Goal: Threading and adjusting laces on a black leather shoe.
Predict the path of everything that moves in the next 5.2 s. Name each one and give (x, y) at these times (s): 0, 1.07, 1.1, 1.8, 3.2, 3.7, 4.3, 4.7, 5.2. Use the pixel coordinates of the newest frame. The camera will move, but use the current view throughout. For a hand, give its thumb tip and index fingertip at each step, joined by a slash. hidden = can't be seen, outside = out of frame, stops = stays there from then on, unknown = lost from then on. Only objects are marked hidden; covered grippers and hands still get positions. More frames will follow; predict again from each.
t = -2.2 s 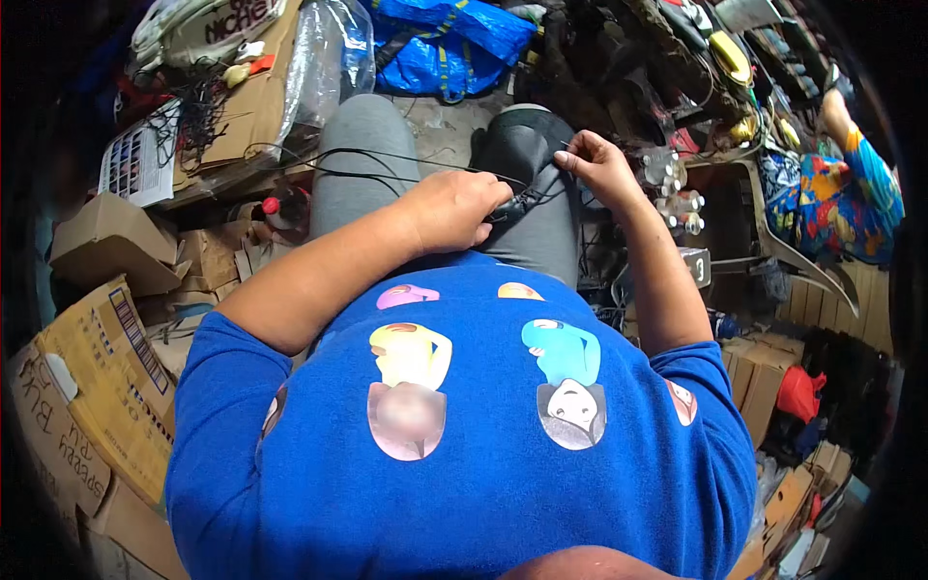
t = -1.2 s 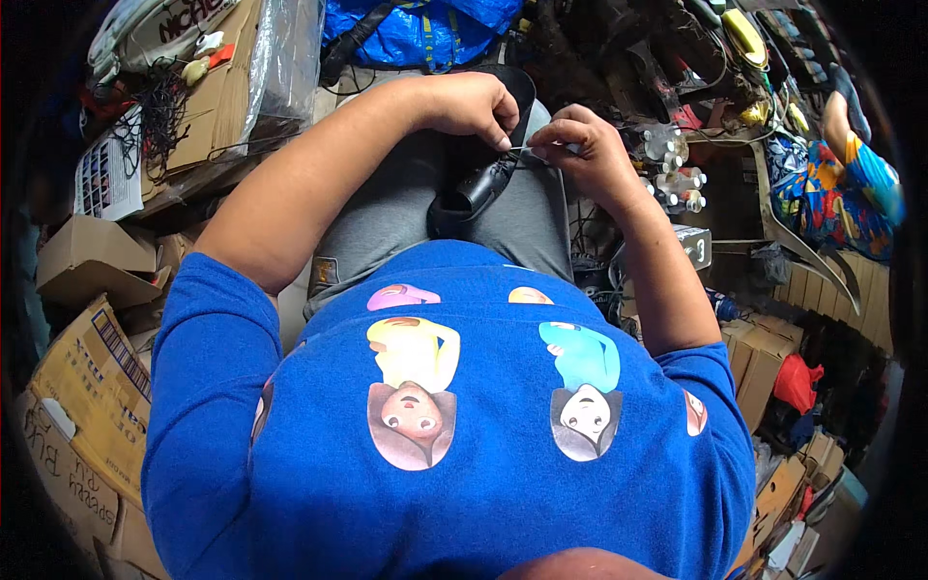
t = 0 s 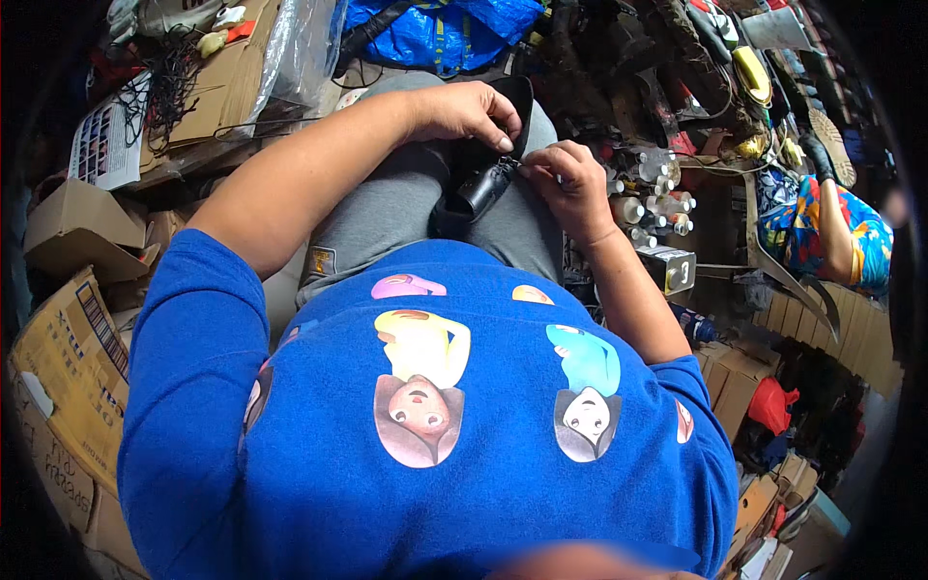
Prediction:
black leather shoe: (486, 167) (481, 167) (482, 168) (478, 153) (495, 145) (484, 171) stops
thin black lace: (516, 162) (509, 157) (509, 159) (499, 160) (363, 161) (511, 172) (523, 170) (520, 172) (514, 169)
left hand: (511, 153)/(511, 149) (493, 152)/(506, 144) (495, 152)/(508, 142) (380, 108)/(396, 96) (478, 214)/(474, 181) (519, 150)/(524, 120) (510, 147)/(519, 131) (504, 148)/(518, 137) (505, 152)/(522, 141)
right hand: (531, 172)/(527, 161) (526, 160)/(518, 160) (527, 165)/(520, 161) (551, 155)/(556, 154) (519, 140)/(548, 135) (526, 178)/(544, 182) (543, 178)/(536, 168) (541, 180)/(537, 169) (536, 182)/(528, 167)

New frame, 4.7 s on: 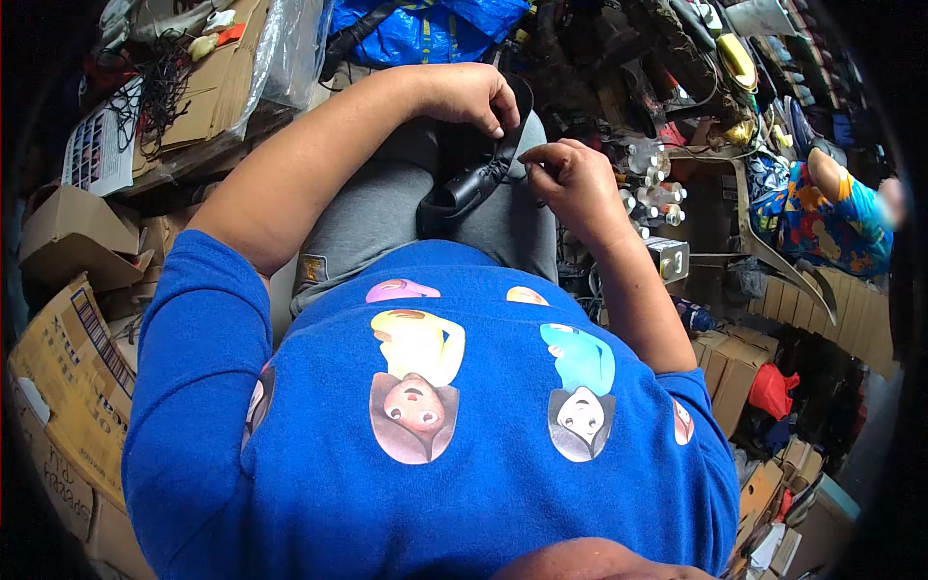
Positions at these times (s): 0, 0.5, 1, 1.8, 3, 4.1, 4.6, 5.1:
thin black lace: (510, 164) (504, 161) (506, 157) (504, 159) (424, 134) (466, 138) (478, 142) (483, 149)
left hand: (494, 141)/(507, 130) (495, 145)/(512, 134) (490, 148)/(514, 138) (491, 144)/(509, 143) (365, 90)/(363, 74) (409, 133)/(445, 113) (442, 141)/(461, 136) (453, 142)/(470, 139)
right hand: (532, 171)/(528, 161) (527, 174)/(518, 159) (537, 168)/(518, 155) (536, 176)/(521, 160) (525, 174)/(512, 160) stops

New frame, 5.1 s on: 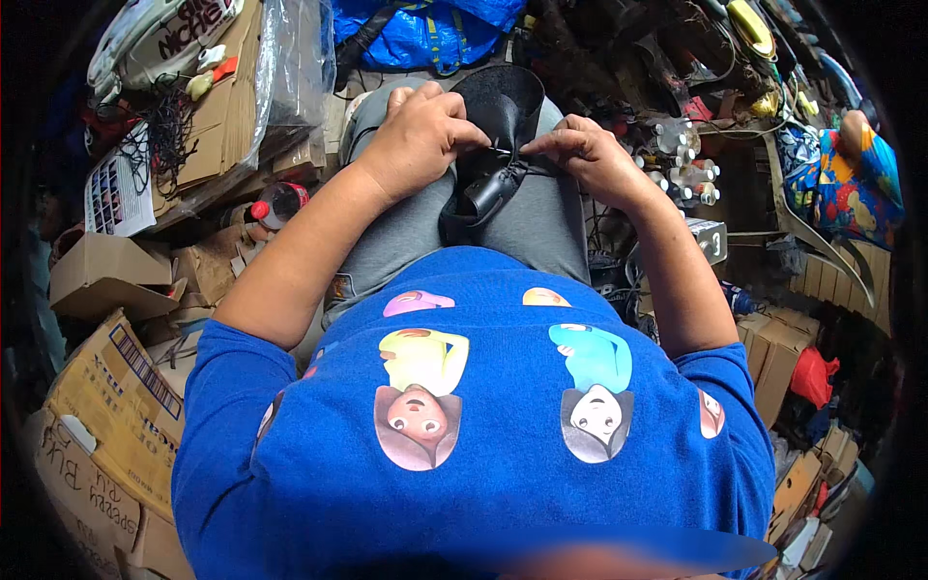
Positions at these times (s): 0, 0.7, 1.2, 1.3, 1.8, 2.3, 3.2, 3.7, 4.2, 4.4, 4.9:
black leather shoe: (493, 154) (491, 154) (492, 159) (491, 160) (490, 154) (488, 153) (480, 164) (480, 164) (480, 164) (480, 164) (448, 162)
thin black lace: (500, 149) (507, 151) (509, 152) (511, 151) (530, 161) (515, 147) (510, 156) (490, 143) (487, 141) (481, 139) (501, 132)
left hand: (467, 147)/(484, 141) (467, 161)/(487, 145) (492, 156)/(489, 147) (491, 155)/(484, 148) (481, 148)/(481, 141) (479, 147)/(478, 140) (424, 161)/(419, 162) (112, 173)/(110, 155) (408, 146)/(392, 145) (309, 155)/(301, 165) (441, 143)/(434, 98)
right hand: (562, 161)/(529, 151) (548, 170)/(530, 148) (524, 155)/(522, 147) (523, 154)/(527, 149) (564, 173)/(569, 170) (549, 148)/(550, 143) (561, 143)/(552, 142) (713, 226)/(716, 206) (532, 158)/(546, 153) (563, 147)/(580, 149) (545, 120)/(538, 115)

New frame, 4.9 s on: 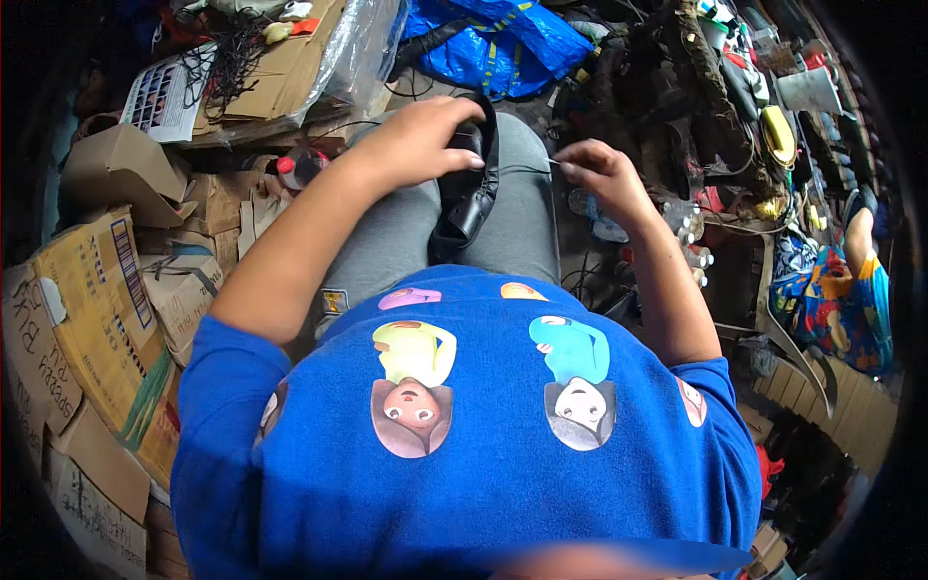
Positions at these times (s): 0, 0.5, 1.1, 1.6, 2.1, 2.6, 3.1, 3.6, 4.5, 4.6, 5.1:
black leather shoe: (470, 177) (462, 175) (463, 173) (462, 169) (466, 171) (465, 175) (467, 165) (462, 164) (462, 164) (462, 164) (501, 166)
thin black lace: (522, 167) (497, 163) (498, 166) (500, 165) (502, 168) (506, 158) (480, 165) (464, 153) (509, 171) (495, 167) (495, 167)
left hand: (468, 160)/(474, 119) (477, 164)/(474, 157) (487, 153)/(483, 148) (490, 152)/(487, 149) (480, 163)/(499, 156) (486, 160)/(505, 149) (427, 181)/(438, 144) (352, 66)/(393, 80) (272, 135)/(281, 99) (319, 129)/(311, 85) (462, 225)/(476, 191)
right hand: (563, 168)/(559, 161) (520, 164)/(510, 156) (511, 169)/(507, 163) (510, 171)/(507, 163) (519, 183)/(506, 172) (516, 165)/(512, 163) (519, 175)/(522, 163) (512, 185)/(514, 162) (601, 200)/(607, 174) (569, 152)/(575, 106) (522, 160)/(551, 158)

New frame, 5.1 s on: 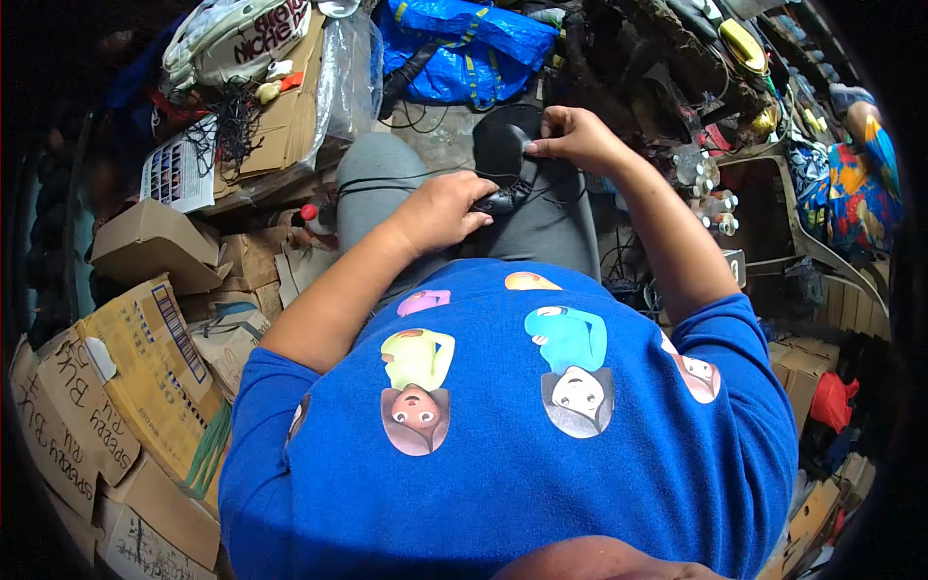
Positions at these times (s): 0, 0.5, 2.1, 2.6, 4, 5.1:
black leather shoe: (506, 159) (488, 193) (491, 179) (490, 180) (486, 169) (500, 174)
thin black lace: (406, 180) (410, 166) (519, 174) (518, 176) (508, 173) (410, 182)
left hand: (486, 223)/(491, 188) (516, 162)/(510, 128) (511, 162)/(527, 153) (504, 169)/(526, 155) (394, 103)/(411, 105) (488, 223)/(477, 203)
right hand: (525, 150)/(550, 141) (518, 188)/(527, 181) (548, 183)/(535, 173) (542, 186)/(532, 175) (625, 117)/(605, 129) (508, 143)/(535, 137)

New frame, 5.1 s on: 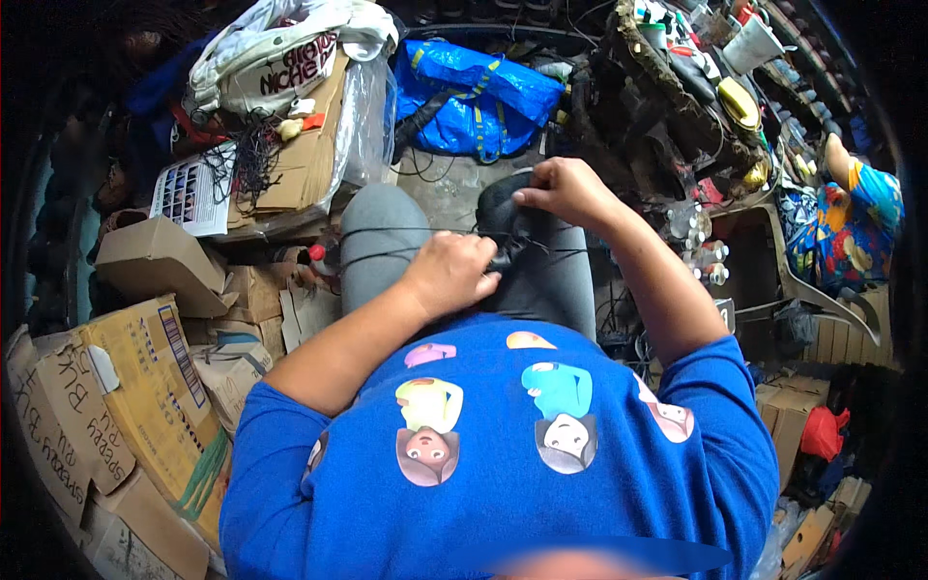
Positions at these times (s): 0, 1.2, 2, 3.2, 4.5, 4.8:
thin black lace: (420, 232) (420, 232) (420, 232) (487, 229) (507, 226) (509, 227)
left hand: (492, 276)/(484, 256) (499, 185)/(492, 176) (453, 230)/(445, 207) (464, 238)/(472, 231) (475, 225)/(493, 220) (477, 227)/(496, 223)
right hand: (516, 199)/(541, 194) (519, 215)/(534, 209) (515, 213)/(527, 200) (548, 246)/(525, 231) (557, 236)/(527, 226) (557, 237)/(527, 226)

